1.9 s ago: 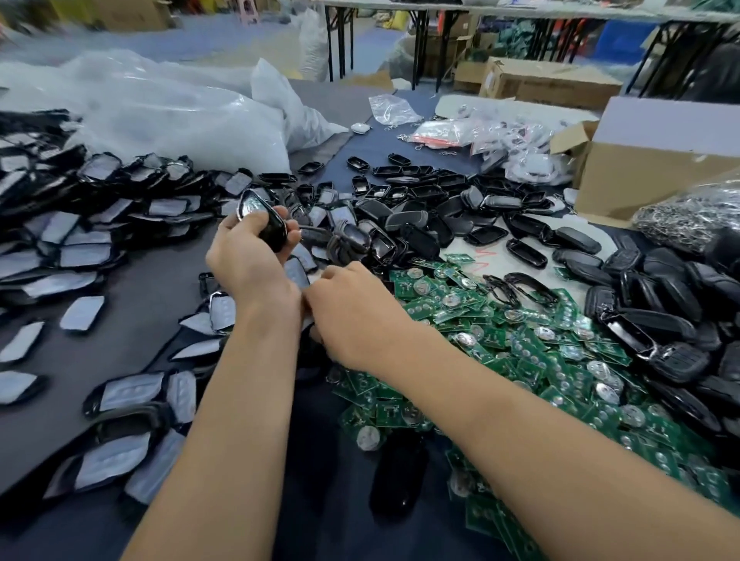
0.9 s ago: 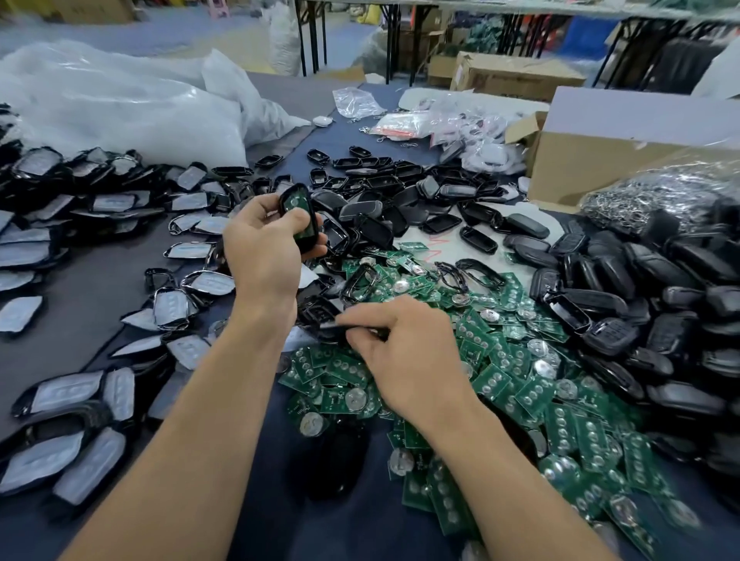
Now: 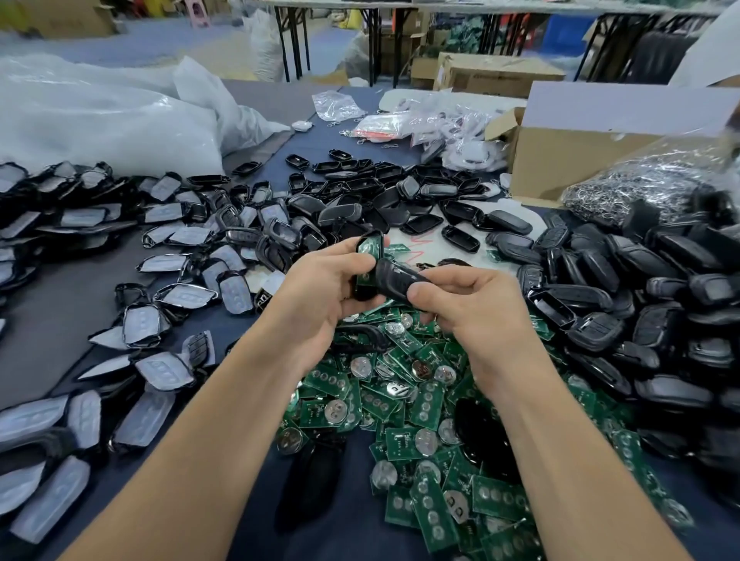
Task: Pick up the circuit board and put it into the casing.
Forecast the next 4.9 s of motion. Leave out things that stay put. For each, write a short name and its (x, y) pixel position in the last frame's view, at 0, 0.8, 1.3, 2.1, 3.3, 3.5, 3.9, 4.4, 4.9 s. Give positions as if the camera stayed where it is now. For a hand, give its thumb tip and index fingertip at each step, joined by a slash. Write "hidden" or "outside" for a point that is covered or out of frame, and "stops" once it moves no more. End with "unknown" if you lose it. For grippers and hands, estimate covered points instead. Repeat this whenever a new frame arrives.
black key fob casing with circuit board inside: (369, 261) (366, 286) (366, 268) (373, 288) (404, 273) (405, 277) (403, 282) (411, 293) (410, 278)
black key fob cover with gray button pad: (400, 280) (405, 270) (417, 270) (431, 256) (412, 273) (411, 277) (409, 282) (416, 293) (412, 276)
left hand: (371, 262)/(390, 254) (392, 268)/(396, 273) (402, 277)/(397, 274) (391, 232)/(408, 262) (400, 278)/(407, 249) (402, 292)/(407, 254) (410, 299)/(406, 253) (399, 273)/(408, 265) (395, 265)/(407, 252)
right hand: (407, 293)/(415, 283) (415, 278)/(415, 243) (414, 279)/(406, 278) (427, 270)/(411, 252) (395, 296)/(410, 264) (391, 300)/(405, 265) (386, 313)/(402, 277) (403, 307)/(392, 272) (420, 281)/(417, 264)

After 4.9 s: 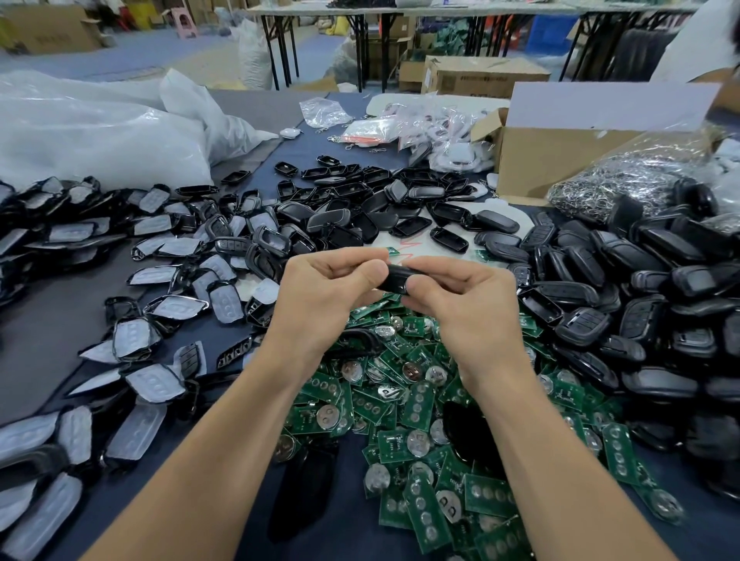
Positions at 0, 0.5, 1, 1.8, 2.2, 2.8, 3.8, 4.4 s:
left hand: (381, 268)/(392, 255) (383, 272)/(391, 258) (387, 294)/(386, 255) (390, 291)/(389, 267) (394, 300)/(390, 259) (395, 309)/(396, 268) (370, 274)/(389, 271) (369, 273)/(388, 258)
right hand: (407, 283)/(403, 266) (405, 283)/(400, 260) (393, 309)/(390, 264) (393, 303)/(397, 266) (390, 307)/(394, 285) (389, 320)/(393, 286) (403, 306)/(398, 272) (400, 302)/(399, 267)

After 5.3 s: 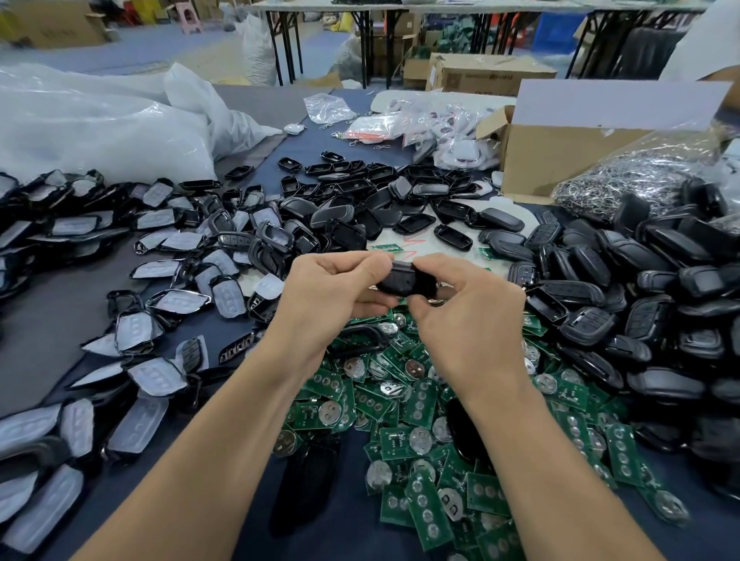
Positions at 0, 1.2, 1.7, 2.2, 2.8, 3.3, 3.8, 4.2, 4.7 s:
black key fob casing with circuit board inside: (406, 280) (403, 279) (399, 270) (404, 279) (397, 283) (397, 279) (405, 275) (402, 276) (403, 261)
black key fob cover with gray button pad: (407, 280) (404, 279) (400, 270) (405, 279) (397, 283) (397, 279) (405, 275) (402, 276) (403, 261)
left hand: (383, 262)/(395, 258) (389, 280)/(399, 249) (397, 278)/(394, 246) (394, 280)/(397, 251) (386, 267)/(390, 258) (381, 260)/(392, 246) (395, 276)/(403, 254) (394, 286)/(399, 259) (402, 256)/(423, 250)
right hand: (409, 298)/(405, 257) (399, 306)/(414, 289) (398, 299)/(406, 266) (399, 303)/(408, 269) (406, 277)/(396, 274) (403, 277)/(397, 261) (405, 284)/(408, 264) (403, 285)/(395, 260) (407, 269)/(404, 259)

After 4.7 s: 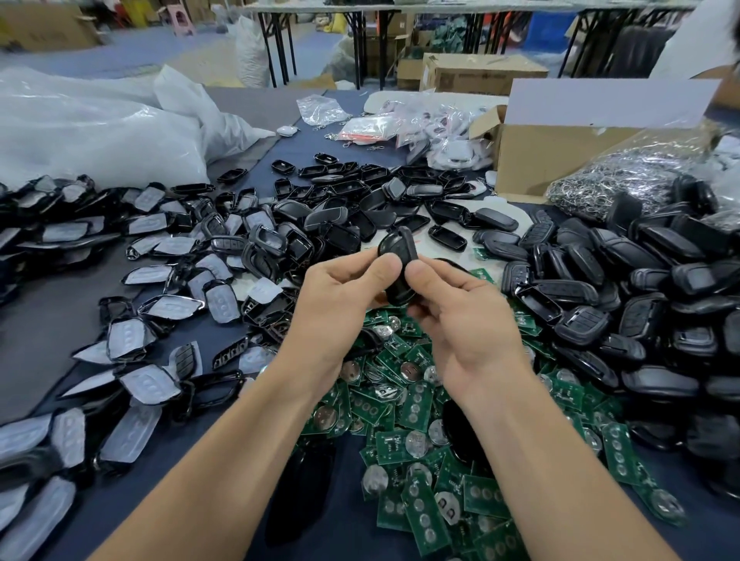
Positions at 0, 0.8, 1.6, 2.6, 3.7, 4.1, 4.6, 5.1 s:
black key fob casing: hidden hidden (318, 260) (396, 275) (350, 254) (351, 255) (380, 273) (387, 271)
left hand: (396, 259)/(417, 252) (359, 238)/(388, 251) (238, 231)/(260, 229) (385, 288)/(391, 237) (355, 260)/(346, 233) (358, 267)/(347, 236) (382, 292)/(379, 250) (398, 300)/(394, 250)
right hand: (401, 272)/(398, 261) (412, 273)/(408, 270) (310, 274)/(311, 230) (410, 277)/(419, 275) (382, 300)/(384, 300) (419, 270)/(405, 286) (424, 267)/(414, 261) (413, 268)/(412, 258)

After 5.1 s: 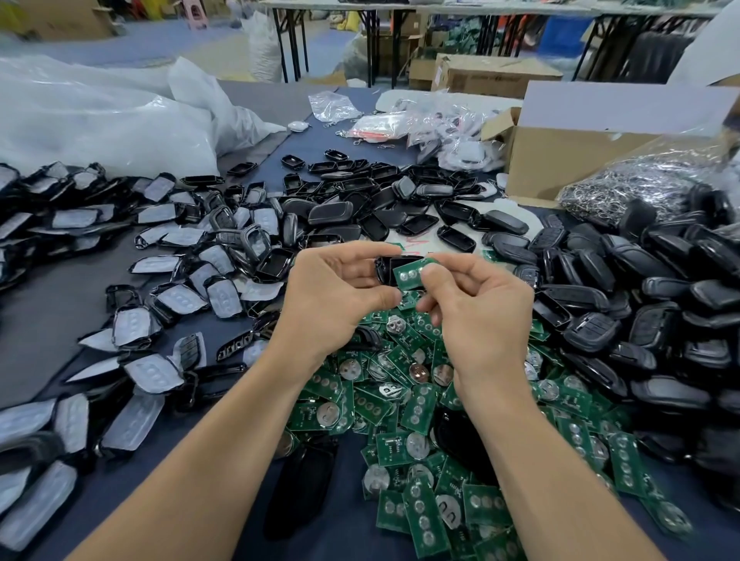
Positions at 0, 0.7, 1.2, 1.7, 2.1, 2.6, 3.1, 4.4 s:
black key fob casing: (395, 270) (402, 275) (404, 277) (406, 280) (405, 281) (408, 277) (400, 284) (285, 231)
green circuit board: (414, 274) (413, 276) (414, 279) (410, 284) (408, 285) (406, 282) (400, 288) (286, 228)
left hand: (406, 299)/(403, 248) (411, 302)/(406, 251) (411, 297)/(412, 251) (395, 284)/(410, 257) (395, 285)/(407, 257) (393, 280)/(399, 260) (396, 290)/(409, 271) (284, 237)/(272, 230)
right hand: (422, 267)/(422, 257) (421, 269)/(426, 267) (420, 267)/(429, 274) (413, 274)/(423, 282) (413, 277)/(421, 284) (407, 271)/(435, 274) (406, 285)/(404, 271) (341, 275)/(344, 268)

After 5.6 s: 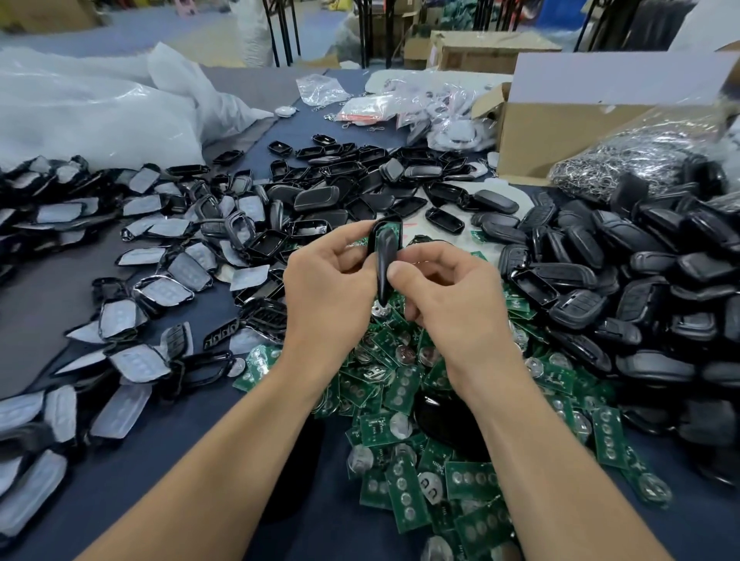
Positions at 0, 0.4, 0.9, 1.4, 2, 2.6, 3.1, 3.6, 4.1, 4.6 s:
black key fob casing: (383, 245) (381, 243) (370, 244) (355, 258) (381, 281) (364, 262) (378, 268) (362, 263) (387, 262) (396, 274)
green circuit board: (384, 236) (385, 240) (371, 243) (352, 251) (382, 274) (365, 255) (377, 263) (363, 263) hidden hidden
black key fob cover with gray button pad: (386, 266) (383, 271) (409, 274) (411, 271) (415, 269) (401, 247) (415, 246) (405, 260) (399, 263) (403, 275)
left hand: (395, 241)/(385, 220) (385, 249)/(387, 227) (368, 247)/(372, 226) (363, 270)/(376, 237) (388, 289)/(414, 275) (366, 263)/(388, 255) (379, 271)/(407, 256) (368, 265)/(388, 248) (387, 280)/(397, 235) (392, 307)/(393, 253)
right hand: (389, 268)/(394, 264) (386, 273)/(387, 268) (410, 278)/(398, 283) (406, 279)/(403, 259) (420, 276)/(412, 261) (401, 279)/(412, 222) (403, 261)/(414, 220) (400, 277)/(397, 248) (395, 285)/(392, 247) (401, 304)/(395, 258)

